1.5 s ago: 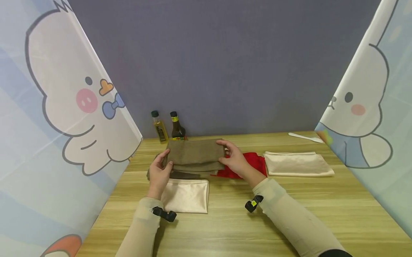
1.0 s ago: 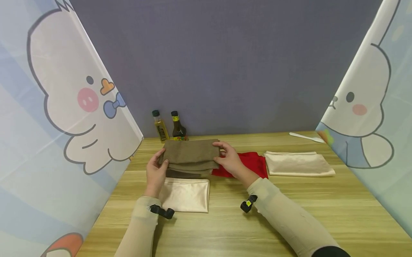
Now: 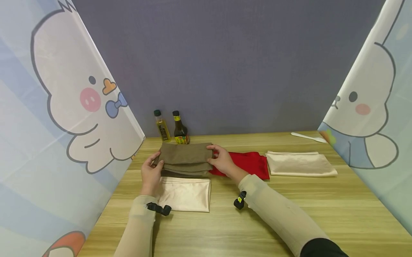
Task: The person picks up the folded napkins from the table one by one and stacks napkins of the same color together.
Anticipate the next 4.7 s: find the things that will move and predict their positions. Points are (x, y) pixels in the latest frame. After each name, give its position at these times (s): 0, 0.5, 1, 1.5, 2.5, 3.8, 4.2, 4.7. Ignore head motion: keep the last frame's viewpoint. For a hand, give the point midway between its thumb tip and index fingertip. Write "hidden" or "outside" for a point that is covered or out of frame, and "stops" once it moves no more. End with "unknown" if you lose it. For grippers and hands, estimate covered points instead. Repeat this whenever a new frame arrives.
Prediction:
brown folded napkin: (186, 157) (183, 159) (181, 160) stops
left hand: (158, 158) (153, 159) (152, 160) (150, 162) (150, 164) (149, 164) (149, 160) (158, 164)
right hand: (205, 156) (201, 157) (199, 159) (198, 161) (197, 162) (199, 163) (201, 164) (203, 168)

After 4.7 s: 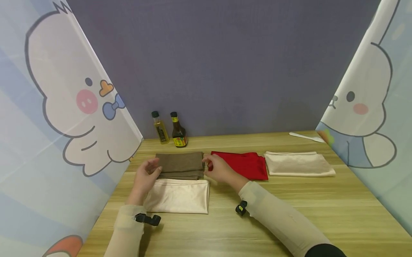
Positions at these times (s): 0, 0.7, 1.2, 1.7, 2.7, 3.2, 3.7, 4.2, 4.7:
cream satin folded napkin: (179, 196) (179, 196) (179, 196) (179, 198) (183, 201) (184, 202) (184, 200) (185, 196) (188, 192)
left hand: (156, 166) (154, 175) (154, 180) (156, 185) (162, 191) (163, 192) (164, 189) (163, 185) (162, 181)
right hand: (202, 169) (201, 181) (201, 187) (203, 188) (207, 196) (211, 198) (212, 195) (212, 189) (211, 185)

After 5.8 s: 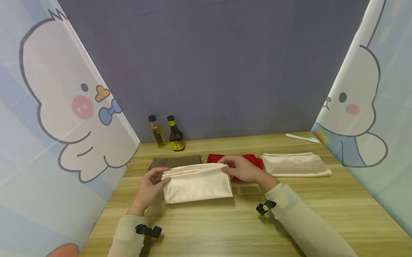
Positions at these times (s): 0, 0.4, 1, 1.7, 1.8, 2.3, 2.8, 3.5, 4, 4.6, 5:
cream satin folded napkin: (198, 183) (201, 179) (211, 171) (225, 164) (228, 163) (237, 160) (244, 159) (254, 158) (258, 158) (263, 158) (267, 159)
left hand: (166, 177) (167, 173) (178, 165) (192, 158) (194, 157) (204, 156) (212, 153) (223, 154) (229, 155) (235, 156) (239, 157)
right hand: (219, 171) (222, 164) (234, 154) (249, 146) (252, 145) (262, 145) (269, 143) (278, 139) (281, 140) (286, 139) (290, 140)

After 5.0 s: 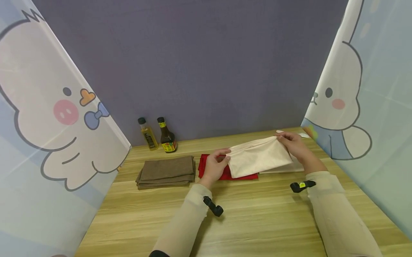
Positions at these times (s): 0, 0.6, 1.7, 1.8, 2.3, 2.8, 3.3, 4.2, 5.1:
cream satin folded napkin: (259, 157) (264, 157) (274, 161) (275, 161) (279, 161) (283, 161) stops
left hand: (231, 156) (238, 157) (251, 164) (251, 164) (256, 165) (261, 166) (265, 168) (269, 173) (269, 172)
right hand: (280, 136) (286, 136) (291, 143) (292, 143) (298, 143) (305, 144) (310, 145) (312, 150) (313, 151)

